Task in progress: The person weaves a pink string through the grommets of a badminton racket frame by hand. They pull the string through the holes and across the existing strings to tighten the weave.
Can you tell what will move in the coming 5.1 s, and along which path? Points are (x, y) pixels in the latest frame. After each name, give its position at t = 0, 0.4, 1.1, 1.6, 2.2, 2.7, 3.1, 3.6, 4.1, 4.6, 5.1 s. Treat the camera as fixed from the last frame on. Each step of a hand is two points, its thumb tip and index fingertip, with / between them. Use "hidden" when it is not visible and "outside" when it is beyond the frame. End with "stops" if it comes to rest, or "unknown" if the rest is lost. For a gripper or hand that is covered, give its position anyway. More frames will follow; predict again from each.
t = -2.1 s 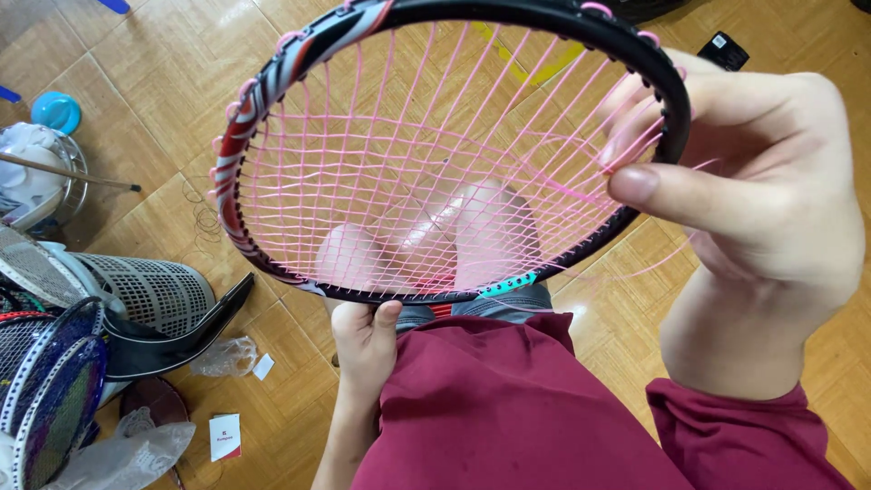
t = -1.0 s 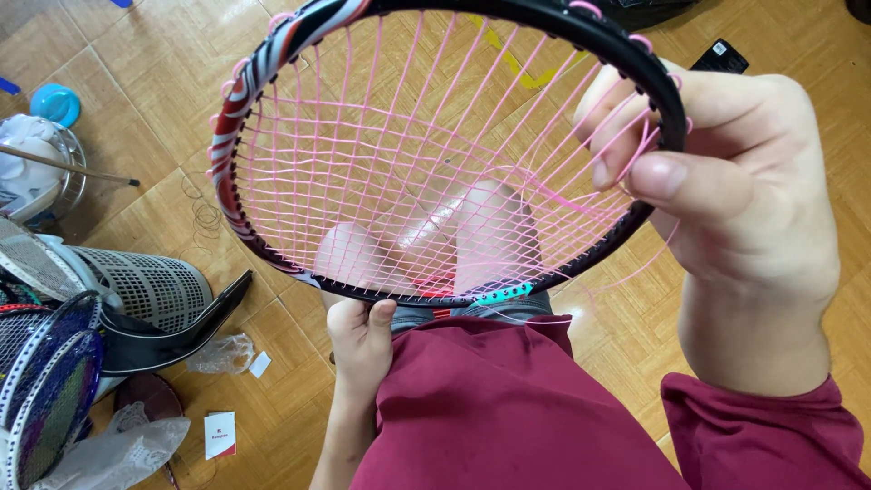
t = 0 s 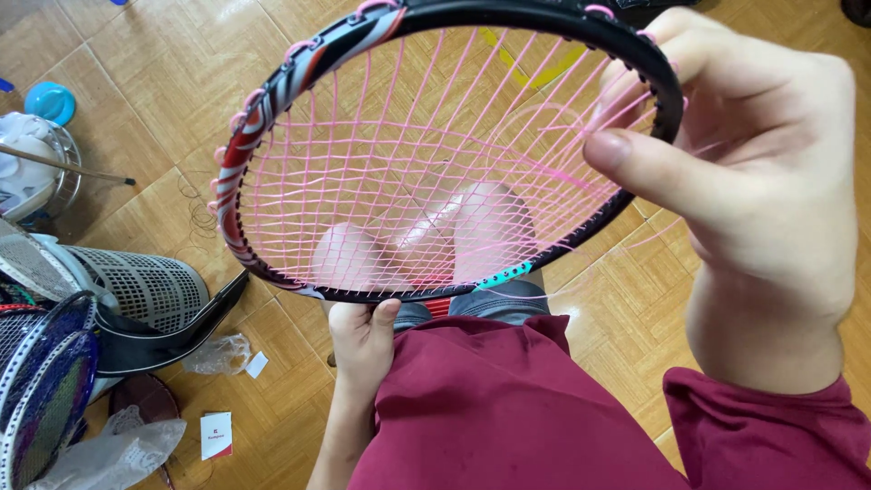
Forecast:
black and red badminton racket: (441, 170) (447, 173) (436, 168) (444, 166) (451, 171) (456, 172) (458, 168) (463, 168) (469, 168) (466, 165) (460, 163)
pink racket string: (578, 136) (579, 132) (559, 114) (567, 132) (596, 160) (567, 133) (561, 117) (565, 105) (559, 144) (565, 119) (553, 133)
right hand: (594, 155)/(613, 133) (594, 140)/(605, 94) (577, 106)/(598, 69) (592, 142)/(596, 117) (620, 171)/(620, 158) (584, 135)/(605, 111) (588, 107)/(606, 87) (592, 100)/(606, 87) (610, 149)/(592, 133) (596, 132)/(607, 104) (595, 136)/(617, 104)

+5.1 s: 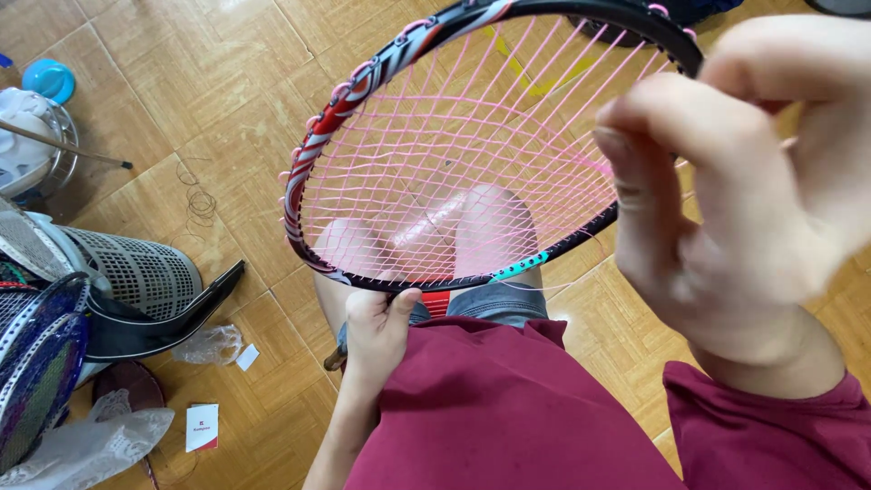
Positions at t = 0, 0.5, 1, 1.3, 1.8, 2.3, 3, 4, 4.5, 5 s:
black and red badminton racket: (476, 163) (486, 166) (491, 168) (489, 166) (479, 162) (480, 165) (488, 169) (488, 160) (489, 161) (496, 166)
pink racket string: (588, 136) (619, 132) (598, 129) (601, 130) (570, 97) (572, 105) (583, 119) (593, 85) (586, 95) (593, 125)
right hand: (630, 142)/(654, 112) (635, 137)/(640, 97) (623, 111)/(606, 96) (626, 112)/(609, 97) (600, 87)/(618, 65) (585, 82)/(598, 71) (601, 117)/(602, 82) (634, 73)/(622, 41) (605, 94)/(617, 75) (618, 124)/(618, 91)

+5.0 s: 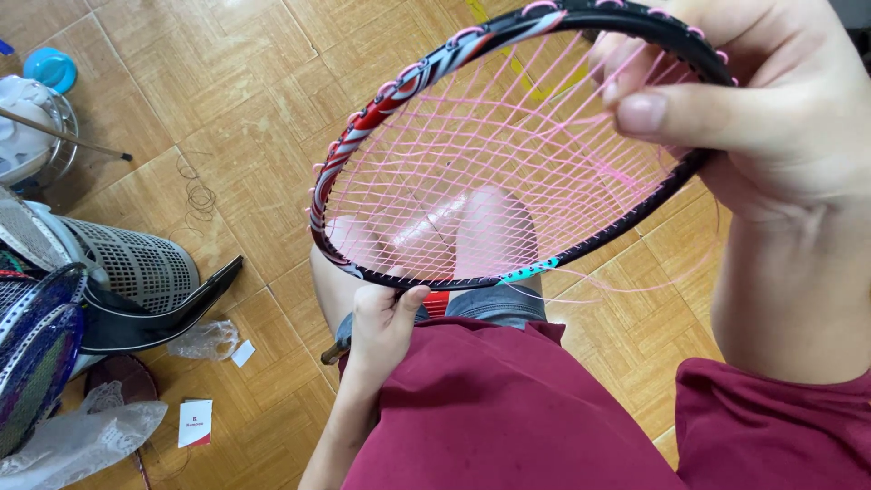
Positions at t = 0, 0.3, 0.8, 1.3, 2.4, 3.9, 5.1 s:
pink racket string: (604, 120) (604, 129) (620, 104) (577, 90) (566, 59) (545, 86) (549, 109)
right hand: (629, 119)/(631, 86) (628, 150)/(642, 109) (644, 95)/(631, 78) (602, 87)/(614, 68) (593, 45)/(592, 10) (564, 65)/(577, 24) (571, 93)/(571, 79)

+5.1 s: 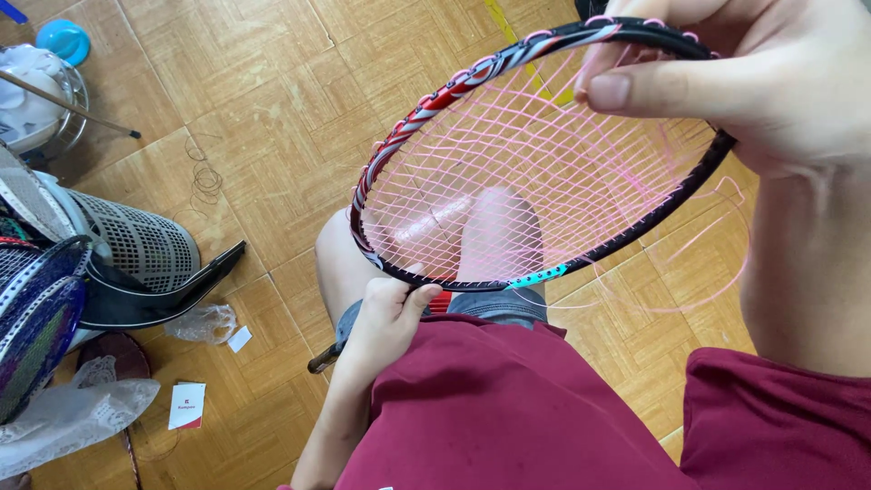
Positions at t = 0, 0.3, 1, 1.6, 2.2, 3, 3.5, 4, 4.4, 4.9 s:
black and red badminton racket: (520, 166) (519, 167) (519, 160) (513, 160) (525, 189) (553, 207) (578, 175) (584, 176) (552, 172) (578, 173)
pink racket string: (578, 106) (573, 102) (580, 109) (559, 87) (643, 168) (651, 198) (631, 161) (619, 144) (618, 138) (615, 147)
left hand: (436, 285)/(420, 303) (434, 281)/(420, 297) (430, 280)/(416, 296) (435, 282)/(419, 300) (443, 311)/(414, 243) (513, 232)/(536, 185) (542, 216)/(550, 174) (536, 207)/(559, 148) (544, 185)/(572, 104) (541, 190)/(548, 116)
right hand: (602, 91)/(602, 78) (592, 93)/(609, 81) (597, 97)/(619, 28) (613, 116)/(619, 65) (724, 91)/(699, 93) (754, 157)/(719, 164) (667, 193)/(689, 175) (628, 203)/(672, 172) (616, 191)/(661, 156) (631, 164)/(685, 126)

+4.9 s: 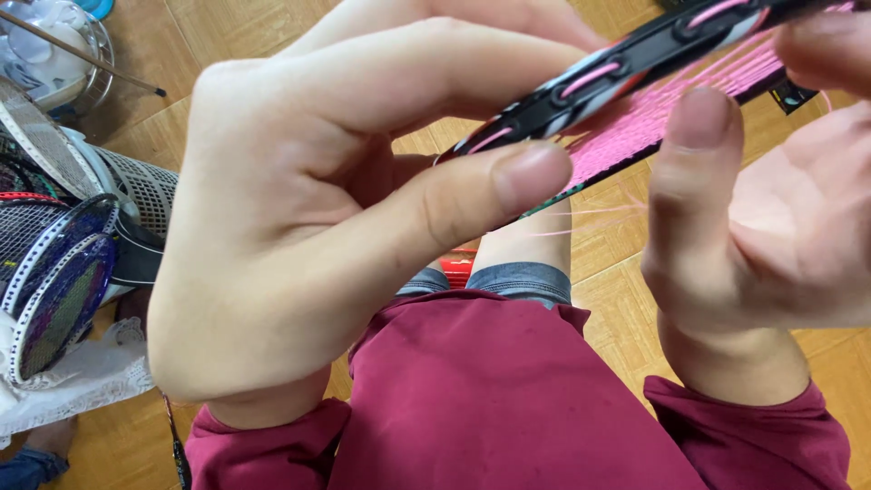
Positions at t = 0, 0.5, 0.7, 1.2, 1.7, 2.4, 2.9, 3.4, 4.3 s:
black and red badminton racket: (592, 136) (608, 141) (610, 141) (612, 169) (616, 145) (585, 96) (580, 93) (569, 78) (590, 85)
pink racket string: (640, 116) (656, 111) (656, 134) (658, 273) (642, 267) (613, 99) (608, 99) (607, 88) (601, 82)
left hand: (548, 155)/(561, 71) (538, 190)/(558, 123) (526, 191)/(544, 123) (574, 216)/(582, 152) (574, 182)/(577, 117) (567, 135)/(562, 76) (540, 164)/(547, 97) (540, 140)/(553, 86) (554, 125)/(561, 74)
right hand: (656, 136)/(723, 90) (649, 142)/(719, 79) (642, 161)/(677, 90) (666, 191)/(660, 120) (644, 201)/(667, 135) (619, 180)/(651, 139) (618, 163)/(647, 121) (613, 129)/(636, 82) (625, 116)/(649, 67)

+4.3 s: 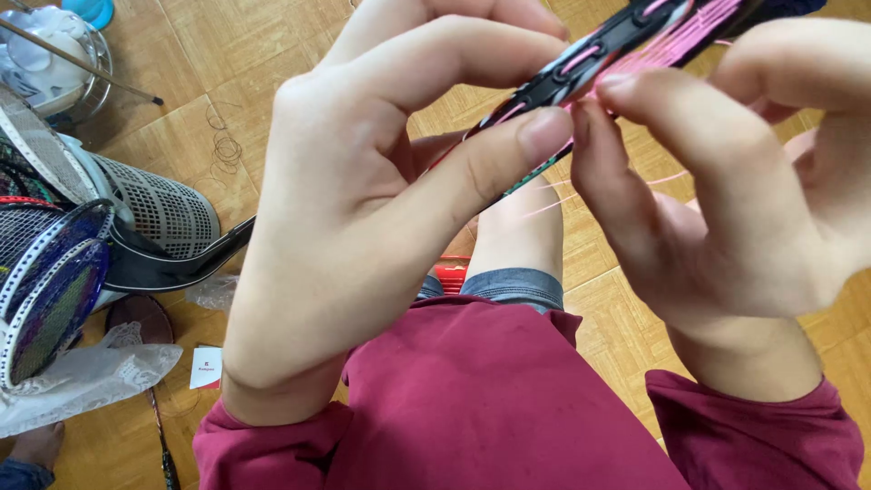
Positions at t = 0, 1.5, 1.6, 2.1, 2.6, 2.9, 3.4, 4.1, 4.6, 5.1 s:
black and red badminton racket: (578, 95) (579, 162) (585, 163) (595, 180) (596, 161) (614, 155) (609, 153) (572, 143) (570, 144) (542, 136)
pink racket string: (592, 93) (640, 251) (640, 249) (636, 304) (621, 276) (644, 282) (647, 287) (608, 277) (606, 253) (604, 248)
left hand: (545, 133)/(551, 85) (546, 177)/(546, 119) (551, 169)/(549, 118) unknown
right hand: (616, 125)/(637, 79) (618, 154)/(611, 106) (618, 153)/(609, 110) (638, 161)/(619, 107) (604, 124)/(599, 86) (587, 124)/(580, 82) (578, 109)/(565, 70) (578, 94)/(556, 67) (565, 90)/(537, 65) (566, 81)/(536, 62)

